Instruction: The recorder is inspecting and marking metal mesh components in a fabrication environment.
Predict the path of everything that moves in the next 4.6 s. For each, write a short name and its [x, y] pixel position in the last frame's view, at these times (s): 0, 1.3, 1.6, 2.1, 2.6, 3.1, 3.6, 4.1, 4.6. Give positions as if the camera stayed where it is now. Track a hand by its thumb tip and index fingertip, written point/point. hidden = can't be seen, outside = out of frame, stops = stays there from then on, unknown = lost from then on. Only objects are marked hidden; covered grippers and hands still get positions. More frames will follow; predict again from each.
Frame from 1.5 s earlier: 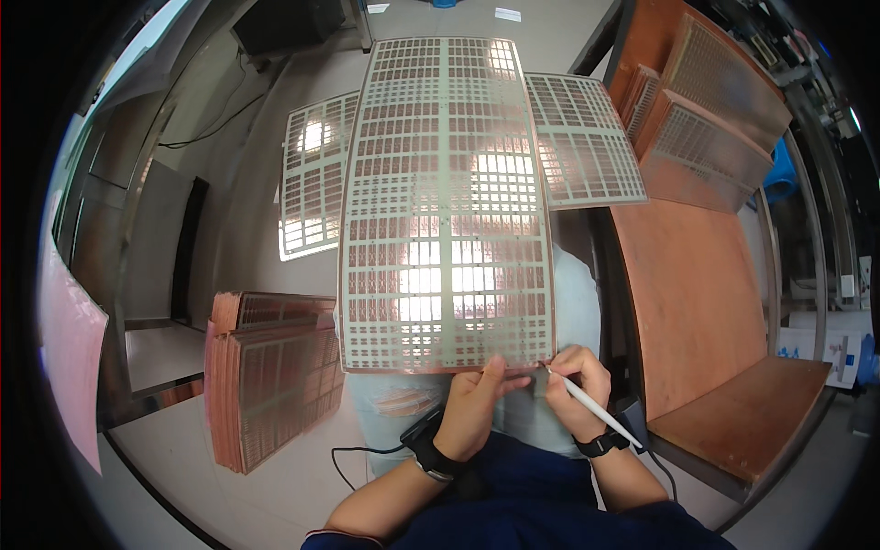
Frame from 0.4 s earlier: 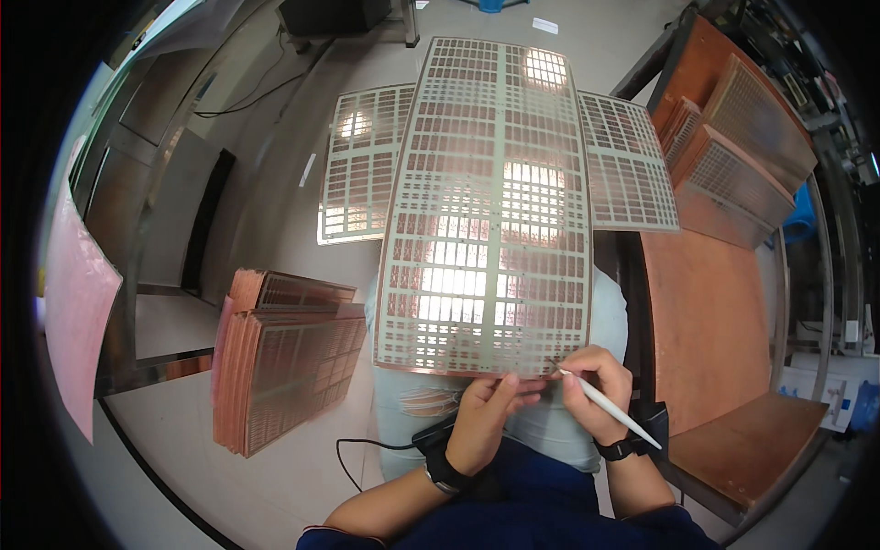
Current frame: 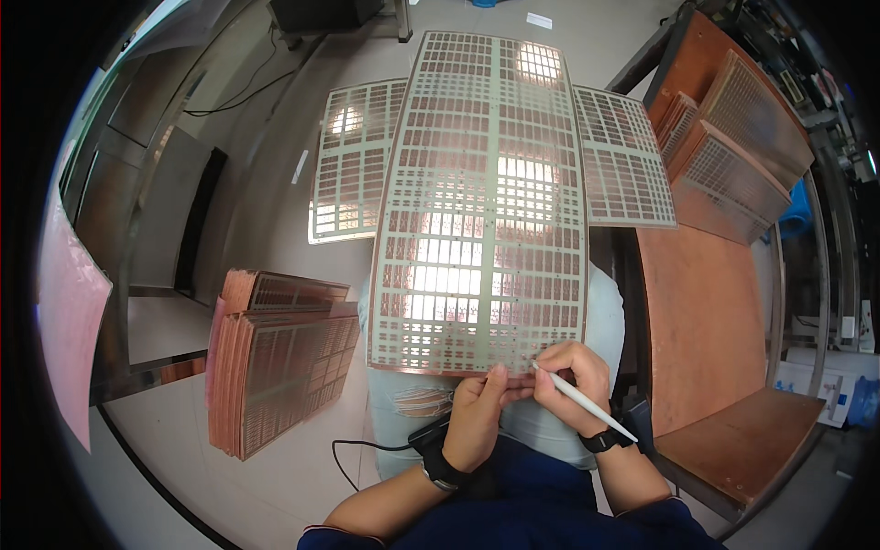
copper mesh panel: [488, 190] [490, 192] [489, 192] [491, 194] [489, 193] [492, 195] [491, 193] [503, 180] [604, 63]
white pen-shaped knife: [584, 401] [579, 406] [576, 406] [593, 407] [574, 408] [627, 397] [619, 403] [658, 412] [650, 410]
left hand: [498, 364]/[530, 365] [501, 365]/[527, 364] [498, 364]/[527, 365] [502, 364]/[529, 365] [501, 369]/[525, 367] [506, 411]/[514, 396] [499, 379]/[514, 362] [504, 376]/[519, 365] [435, 219]/[437, 201]
right hand: [535, 373]/[548, 368] [536, 374]/[553, 376] [535, 375]/[550, 375] [538, 373]/[553, 375] [535, 374]/[550, 373] [586, 361]/[595, 361] [580, 368]/[586, 369] [633, 374]/[639, 376] [623, 372]/[631, 371]

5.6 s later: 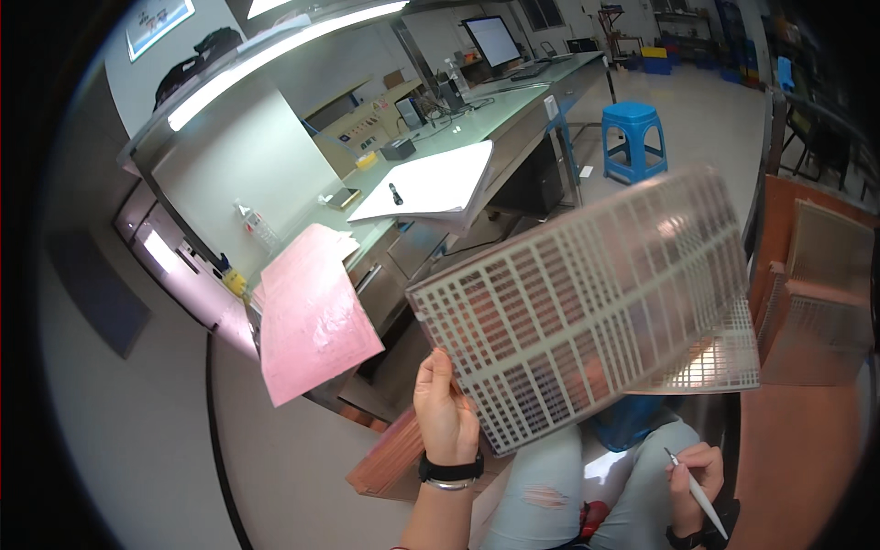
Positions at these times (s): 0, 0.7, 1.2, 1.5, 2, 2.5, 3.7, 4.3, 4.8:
copper mesh panel: [591, 313] [662, 452] [660, 446] [659, 446] [659, 446] [657, 447] [659, 458] [683, 426] [703, 408]
white pen-shaped knife: [698, 495] [591, 466] [595, 464] [597, 462] [591, 462] [596, 466] [765, 505] [770, 510] [756, 520]
left hand: [433, 356]/[445, 354] [540, 439]/[548, 439] [542, 438]/[551, 438] [544, 438]/[552, 437] [542, 438]/[551, 438] [542, 439]/[551, 438] [523, 433]/[531, 434] [490, 420]/[500, 415] [485, 422]/[502, 418]
right hand: [678, 463]/[684, 464] [562, 449]/[567, 441] [567, 446]/[573, 443] [566, 446]/[571, 441] [566, 445]/[574, 441] [566, 449]/[570, 444] [777, 490]/[789, 487] [783, 468]/[785, 452] [774, 474]/[774, 447]

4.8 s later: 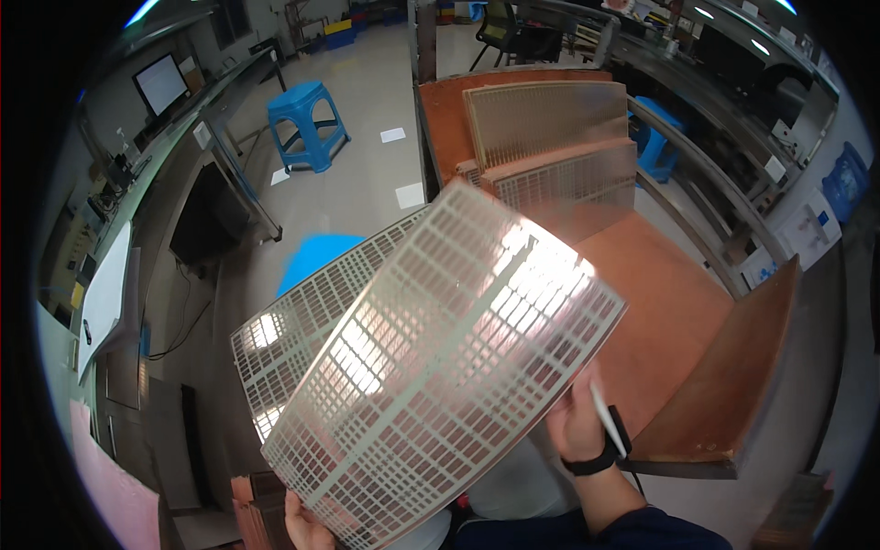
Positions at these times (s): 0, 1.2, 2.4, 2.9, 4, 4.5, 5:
copper mesh panel: [443, 360] [557, 202] stops
copper mesh panel: [330, 309] [330, 309] [360, 350] [350, 336] [411, 316] [494, 356] [485, 365]
white pen-shaped knife: [606, 417] [613, 240] [602, 300] [567, 390] [538, 420] [660, 374] [647, 383]
left hand: [286, 492]/[296, 477] [314, 457]/[318, 441] [232, 475]/[229, 453] [357, 449]/[343, 416] [356, 508]/[365, 465] [385, 509]/[383, 471] [378, 514]/[378, 476]
right hand: [586, 368]/[564, 342] [599, 213]/[600, 211] [560, 281]/[538, 276] [524, 366]/[509, 347] [485, 397]/[470, 369] [623, 319]/[597, 308] [611, 330]/[586, 321]

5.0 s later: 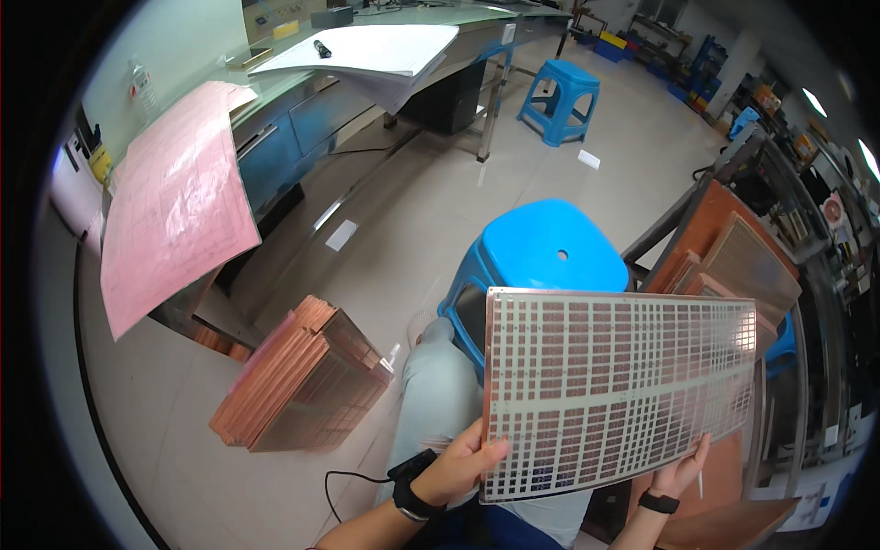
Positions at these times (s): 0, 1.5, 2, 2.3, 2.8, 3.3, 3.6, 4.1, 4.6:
copper mesh panel: [635, 392] [532, 382] [554, 386] [560, 388] [561, 386] [559, 386] [555, 390] [565, 391] [526, 366]
white pen-shaped knife: [700, 483] [707, 456] [710, 458] [704, 458] [704, 461] [703, 458] [697, 452] [692, 454] [688, 456]
left hand: [505, 443]/[518, 410] [356, 353]/[373, 366] [358, 350]/[358, 364] [354, 348]/[352, 359] [353, 347]/[352, 358] [354, 349]/[357, 358] [351, 341]/[362, 349] [346, 313]/[347, 282] [378, 348]/[406, 333]
right hand: [709, 432]/[701, 415] [699, 424]/[685, 417] [701, 419]/[685, 411] [701, 417]/[692, 404] [703, 421]/[696, 407] [700, 424]/[695, 409] [692, 418]/[685, 406] [720, 420]/[717, 402] [671, 425]/[663, 406]

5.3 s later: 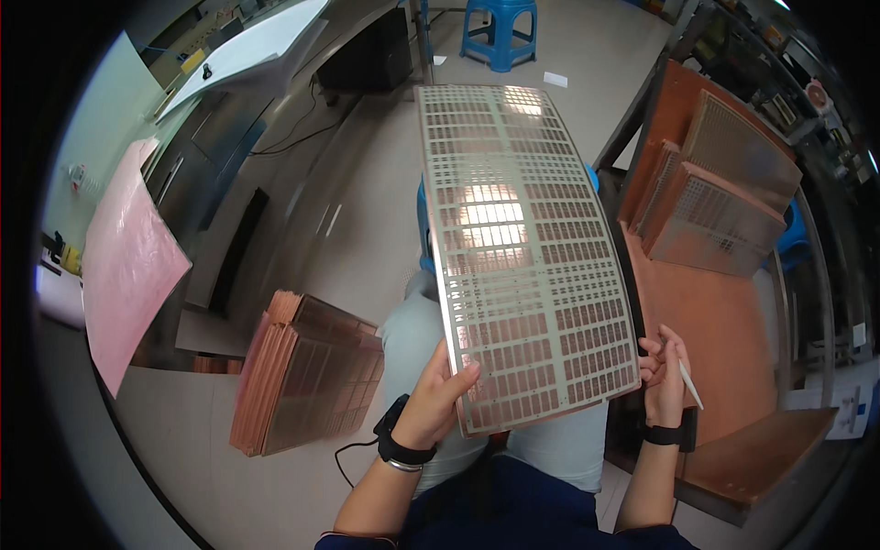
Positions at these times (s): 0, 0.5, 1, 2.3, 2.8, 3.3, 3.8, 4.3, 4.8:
copper mesh panel: [533, 247] [520, 273] [520, 281] [541, 278] [503, 318] [523, 318] [553, 313] [558, 313] [550, 310]
white pen-shaped knife: [689, 381] [646, 378] [641, 385] [717, 379] [717, 375] [734, 375] [727, 374] [725, 371] [718, 379]
left hand: [479, 364]/[473, 324] [445, 356]/[462, 339] [430, 352]/[449, 344] [375, 349]/[384, 332] [326, 342]/[344, 337] [332, 343]/[344, 340] [327, 341]/[337, 337] [324, 339]/[332, 335] [322, 338]/[331, 346]
right hand: [676, 340]/[661, 326] [631, 341]/[618, 333] [628, 344]/[617, 332] [707, 327]/[695, 307] [699, 339]/[691, 326] [710, 331]/[695, 320] [708, 330]/[696, 319] [709, 330]/[698, 317] [702, 339]/[698, 326]

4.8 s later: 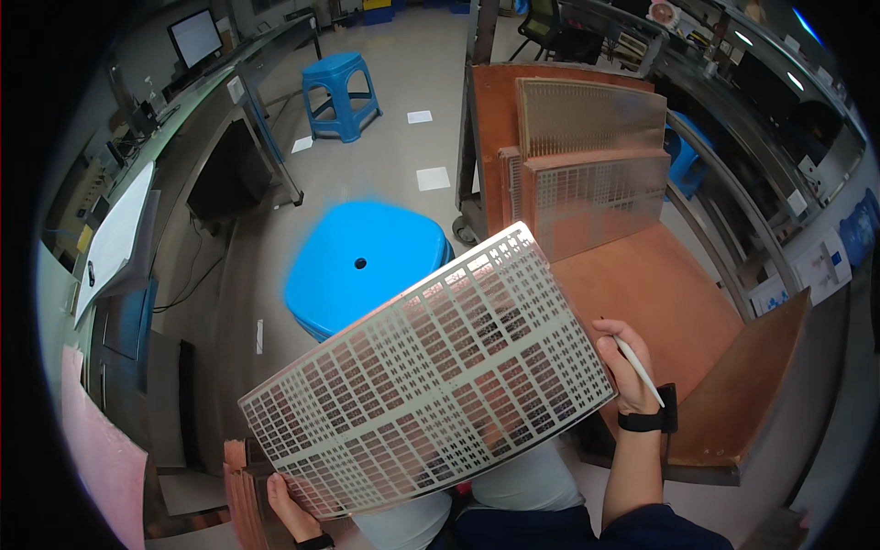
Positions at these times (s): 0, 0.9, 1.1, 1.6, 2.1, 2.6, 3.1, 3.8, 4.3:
copper mesh panel: [433, 385] [418, 399] [401, 409] [397, 411] [360, 384] [428, 410] [433, 410] [455, 394] [454, 393]
white pen-shaped knife: [639, 370] [626, 362] [607, 361] [600, 314] [665, 287] hidden hidden [661, 341] [662, 344]
left hand: [273, 473]/[283, 477] [272, 478]/[284, 484] [270, 480]/[282, 482] [278, 478]/[290, 474] [251, 490]/[249, 481] [295, 482]/[294, 455] [285, 482]/[287, 458] [297, 486]/[299, 467] [297, 486]/[303, 469]
right hand: [601, 342]/[594, 328] [591, 340]/[582, 331] [581, 338]/[573, 332] [574, 297]/[572, 285] [636, 257]/[624, 239] [630, 297]/[611, 262] [629, 296]/[611, 264] [613, 300]/[601, 270] [609, 299]/[604, 277]

